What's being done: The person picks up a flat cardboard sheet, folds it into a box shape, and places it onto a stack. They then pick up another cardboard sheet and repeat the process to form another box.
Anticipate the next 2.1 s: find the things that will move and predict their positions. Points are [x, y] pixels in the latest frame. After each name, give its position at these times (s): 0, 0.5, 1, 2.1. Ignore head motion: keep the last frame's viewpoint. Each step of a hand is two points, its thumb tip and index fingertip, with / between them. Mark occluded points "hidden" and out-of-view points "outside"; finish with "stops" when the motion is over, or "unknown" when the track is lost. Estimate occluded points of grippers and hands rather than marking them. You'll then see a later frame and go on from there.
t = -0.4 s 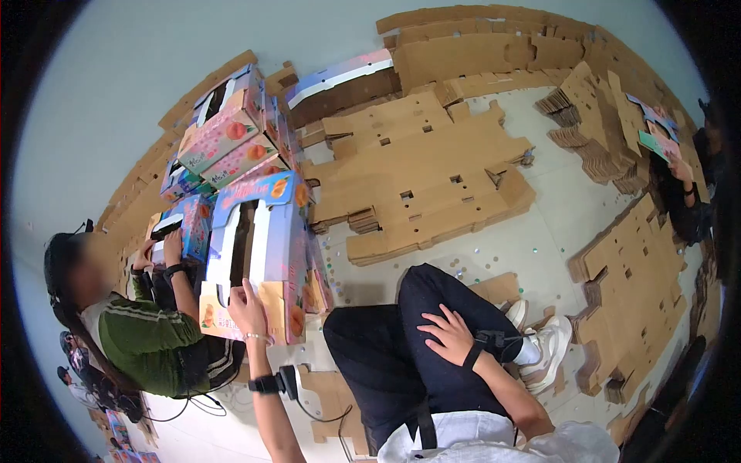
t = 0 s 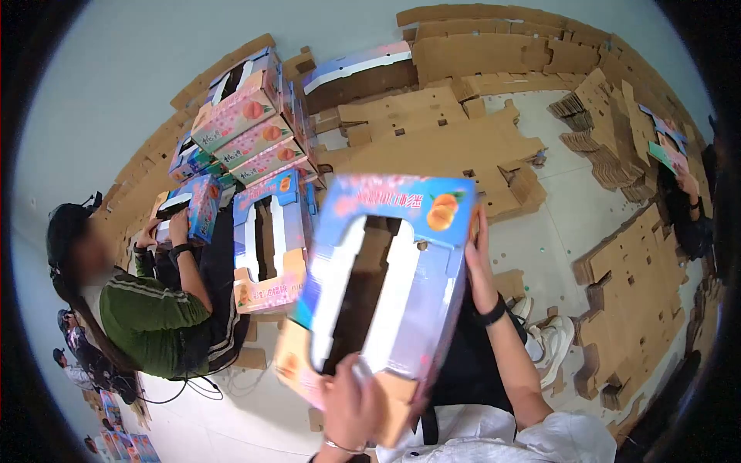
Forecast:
colorful peach-print cardboard box: [376, 299] [431, 334] [424, 335] [404, 347]
left hand: [367, 381]/[357, 358] [470, 403]/[469, 373] [472, 402]/[474, 381] [340, 336]/[325, 321]
right hand: [465, 243]/[483, 206] [444, 273]/[446, 234] [437, 262]/[437, 238] [429, 291]/[425, 263]

